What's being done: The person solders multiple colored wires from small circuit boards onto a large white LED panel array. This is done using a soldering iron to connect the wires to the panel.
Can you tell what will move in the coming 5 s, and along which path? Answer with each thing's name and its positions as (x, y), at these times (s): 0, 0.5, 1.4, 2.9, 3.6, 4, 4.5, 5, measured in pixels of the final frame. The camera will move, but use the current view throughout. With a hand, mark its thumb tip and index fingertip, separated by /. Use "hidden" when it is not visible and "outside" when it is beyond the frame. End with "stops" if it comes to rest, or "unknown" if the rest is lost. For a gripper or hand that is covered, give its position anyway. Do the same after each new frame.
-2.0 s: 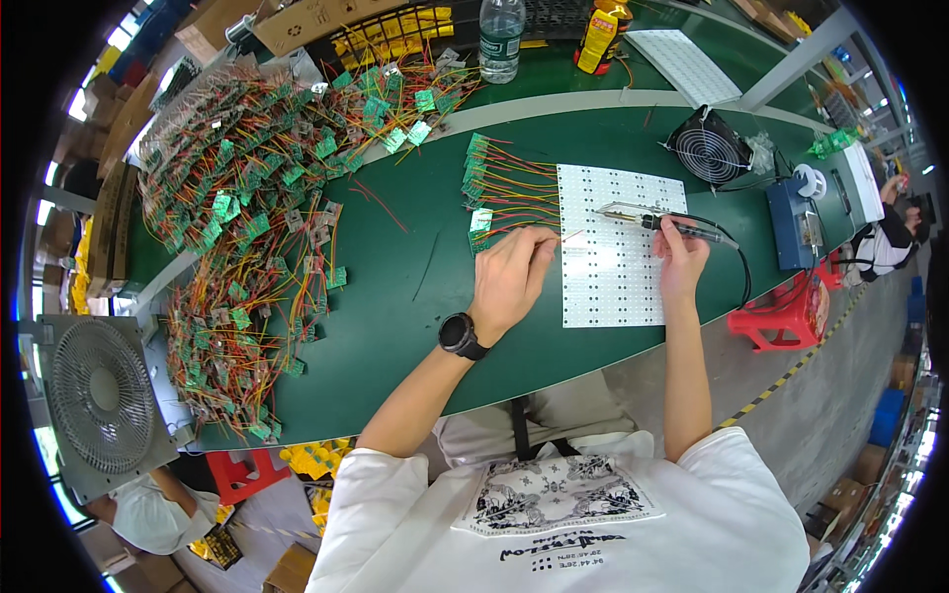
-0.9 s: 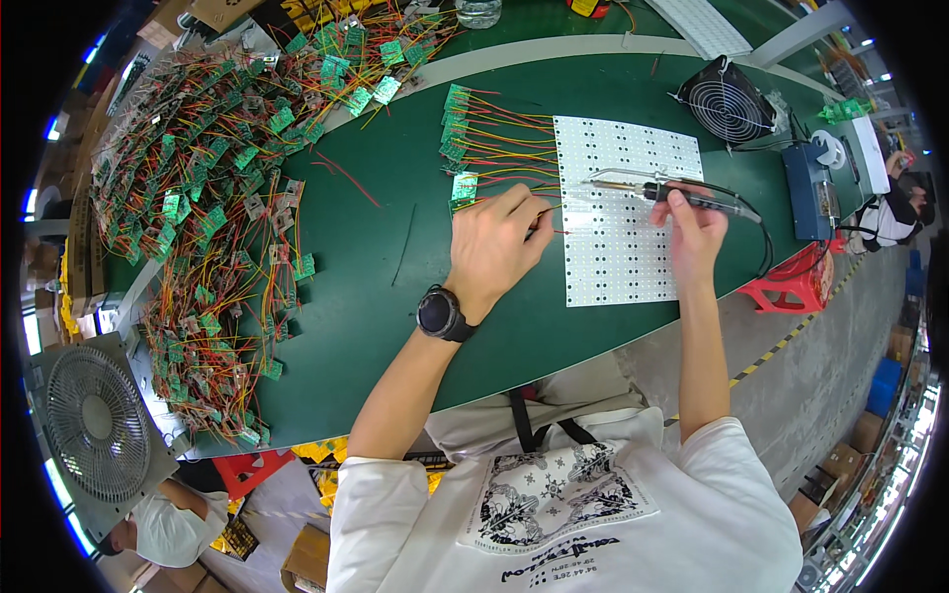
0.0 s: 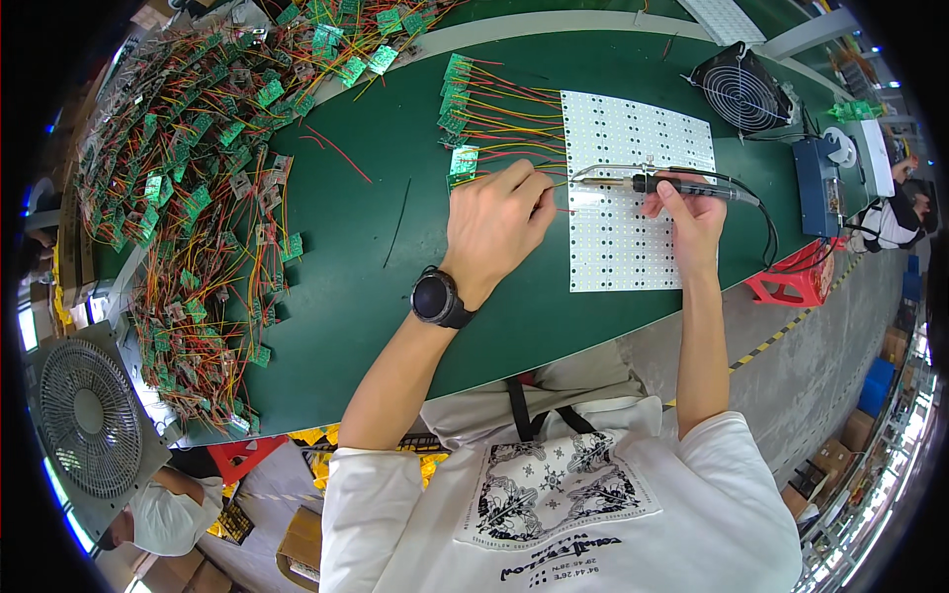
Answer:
small green circuit board with wires: (292, 246) (292, 246) (292, 246) (292, 246) (292, 246) (300, 251) (296, 287) (357, 328)

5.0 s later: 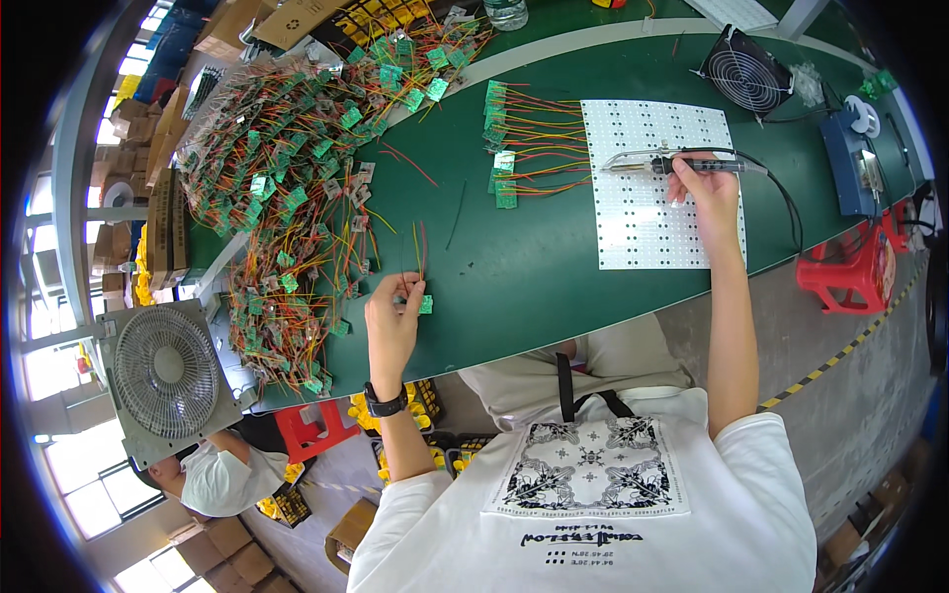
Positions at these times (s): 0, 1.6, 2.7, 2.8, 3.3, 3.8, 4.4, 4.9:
small green circuit board with wires: (424, 304) hidden hidden hidden (502, 204) hidden hidden hidden
left hand: (421, 285)/(415, 280) (582, 203)/(579, 196) (574, 199)/(574, 192) (574, 198)/(574, 192) (585, 209)/(576, 214) (576, 207)/(569, 203) stops
right hand: (677, 164)/(674, 159) (675, 169)/(673, 160) (676, 177)/(674, 167) (676, 177)/(674, 167) (685, 170)/(681, 159) (682, 174)/(679, 164) (678, 183)/(674, 171) (674, 184)/(672, 172)

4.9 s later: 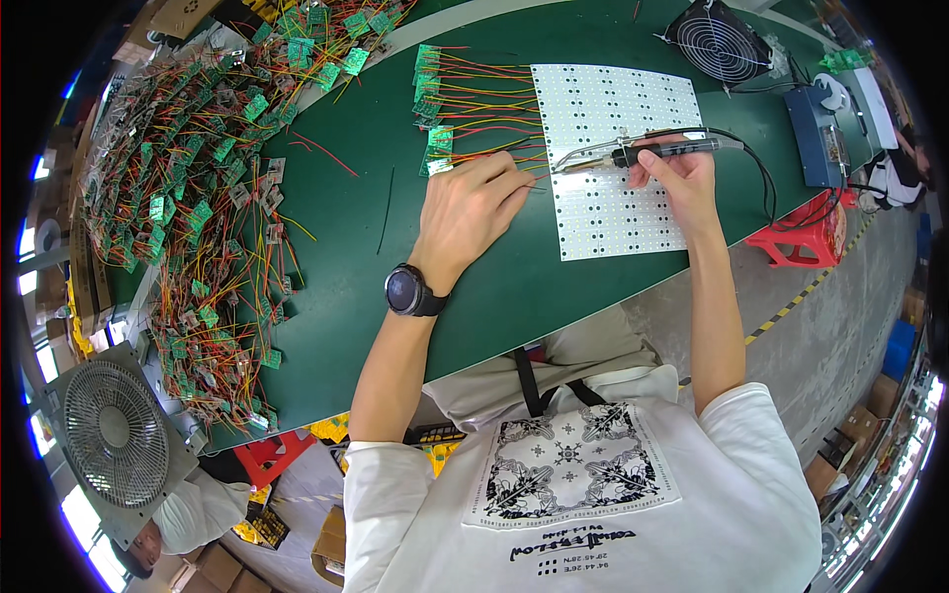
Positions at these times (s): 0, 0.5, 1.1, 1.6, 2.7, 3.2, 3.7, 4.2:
small green circuit board with wires: hidden hidden hidden hidden (288, 317) (344, 310) (433, 318) hidden
left hand: (524, 186)/(524, 179) (526, 188)/(525, 180) (526, 185)/(525, 178) (528, 184)/(526, 175) (296, 293)/(287, 291) (344, 303)/(330, 311) (418, 296)/(410, 268) (524, 200)/(536, 190)
right hand: (641, 157)/(637, 144) (644, 156)/(639, 143) (643, 154)/(639, 142) (649, 150)/(644, 139) (645, 140)/(638, 133) stops

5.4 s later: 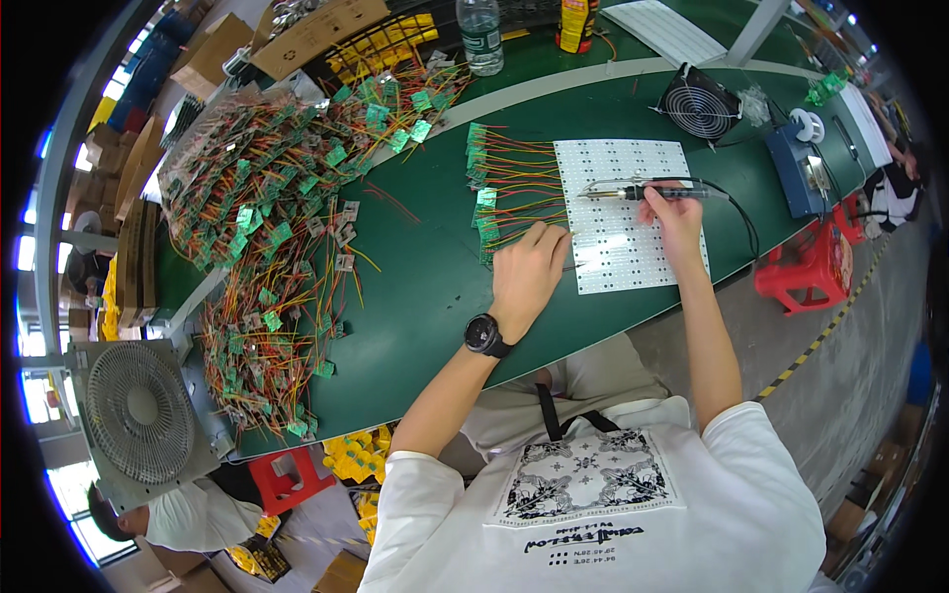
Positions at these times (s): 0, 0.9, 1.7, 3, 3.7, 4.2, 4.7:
soldering iron with solder feeder: (641, 193) (634, 212) (640, 208) (646, 195) (638, 222) (636, 223) (645, 218)
right hand: (647, 192)/(645, 186) (641, 211)/(639, 204) (650, 205)/(643, 198) (651, 196)/(648, 190) (646, 222)/(643, 212) (644, 223)/(641, 214) (651, 219)/(646, 210)

